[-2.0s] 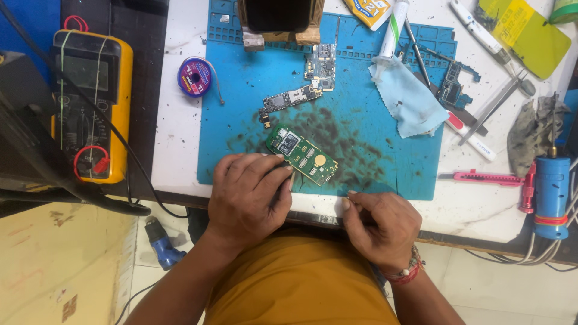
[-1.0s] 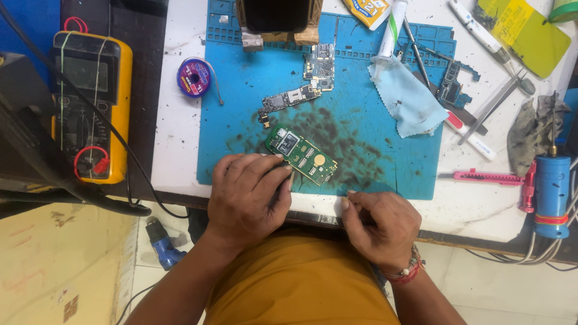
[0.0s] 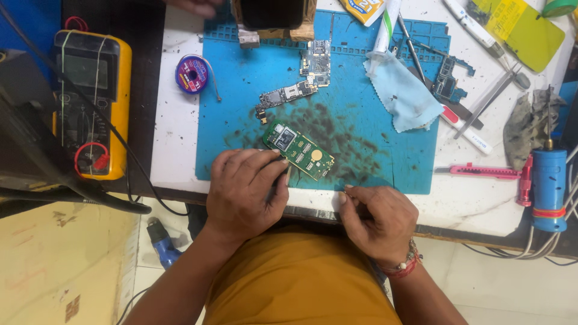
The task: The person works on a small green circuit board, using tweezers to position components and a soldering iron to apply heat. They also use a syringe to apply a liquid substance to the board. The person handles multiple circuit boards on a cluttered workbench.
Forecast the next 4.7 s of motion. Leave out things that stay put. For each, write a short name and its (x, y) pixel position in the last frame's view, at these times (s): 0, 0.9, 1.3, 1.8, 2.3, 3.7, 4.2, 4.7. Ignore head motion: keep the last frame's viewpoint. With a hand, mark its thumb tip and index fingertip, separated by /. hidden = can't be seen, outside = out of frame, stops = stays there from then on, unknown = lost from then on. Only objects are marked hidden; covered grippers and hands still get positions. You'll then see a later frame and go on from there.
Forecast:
small green circuit board: (299, 151) (299, 151) (299, 151) (299, 151) (299, 151) (292, 130) stops
left hand: (283, 176)/(283, 162) (236, 44)/outside (228, 39)/outside (227, 16)/(232, 8) (201, 44)/(211, 32) (292, 172)/(296, 150) (289, 171)/(291, 150) (287, 172)/(290, 151)
right hand: (345, 193)/(350, 192) (343, 196)/(349, 193) (342, 195)/(348, 193) (342, 195)/(348, 194) (341, 193)/(348, 191) (338, 167)/(342, 156) (318, 175)/(324, 162) (332, 161)/(339, 146)

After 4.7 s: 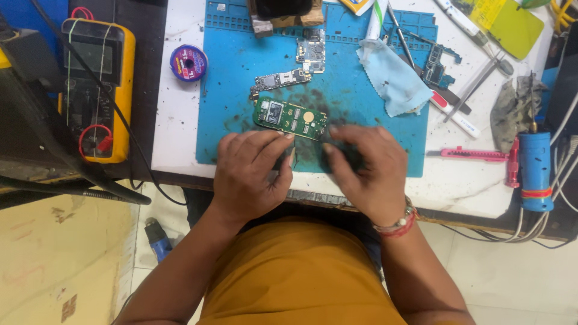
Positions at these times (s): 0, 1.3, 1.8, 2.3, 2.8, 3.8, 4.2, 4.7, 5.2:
small green circuit board: (291, 119) (332, 207) (291, 208) (282, 196) stops
left hand: (287, 159)/(290, 137) (277, 175)/(293, 153) (276, 177)/(285, 150) (271, 189)/(285, 168) (266, 201)/(279, 179) (253, 186)/(235, 158) (248, 156)/(233, 143) (216, 162)/(181, 141) (199, 175)/(152, 154)
right hand: (330, 147)/(336, 131) (352, 218)/(326, 203) (299, 222)/(289, 229) (284, 214)/(275, 221) (302, 217)/(285, 205) (381, 167)/(399, 152) (377, 160)/(397, 144) (452, 187)/(482, 182) (489, 198)/(514, 193)

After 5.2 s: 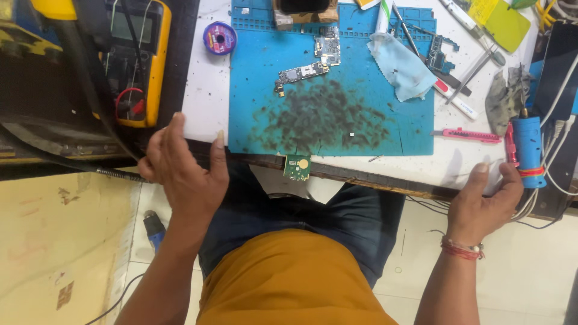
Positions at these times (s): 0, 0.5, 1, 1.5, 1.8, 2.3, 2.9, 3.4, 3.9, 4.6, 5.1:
black and yellow hot air wand: (79, 54) (79, 54) (79, 54) (79, 54) (82, 53) (61, 156) (275, 203) (283, 174) (287, 172) stops
metal tweezers: (471, 74) (471, 74) (471, 74) (471, 74) (471, 74) (471, 74) (471, 74) (494, 93) (431, 154) (408, 140) (411, 132)
left hand: (220, 140)/(179, 116) (207, 154)/(195, 142) (52, 94)/(37, 74) (62, 81)/(58, 50) (88, 58)/(92, 68) (92, 159)/(91, 146) (294, 207)/(282, 192) (298, 178)/(294, 166) (303, 173)/(300, 160) stops
right hand: (480, 172)/(501, 168) (488, 168)/(501, 167) (442, 177)/(466, 174) (427, 180)/(450, 173) (425, 185)/(445, 177) (410, 183)/(431, 175) (451, 109)/(447, 89) (494, 98)/(498, 92) (403, 131)/(410, 130) (374, 141)/(378, 127) (375, 138)/(378, 126)

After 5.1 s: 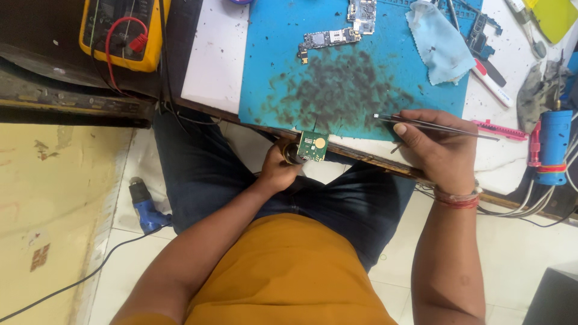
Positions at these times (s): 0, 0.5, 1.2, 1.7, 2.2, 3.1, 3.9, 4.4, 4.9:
metal tweezers: (438, 127) (435, 129) (436, 132) (467, 96) hidden hidden hidden hidden hidden
white syringe with green label: outside outside outside outside (398, 50) (339, 158) (327, 156) (327, 155) (329, 152)
right hand: (400, 128)/(405, 116) (399, 129)/(405, 117) (399, 133)/(405, 119) (474, 67)/(449, 73) outside (329, 165)/(338, 146) (318, 162)/(325, 148) (319, 160)/(326, 144) (321, 158)/(328, 145)

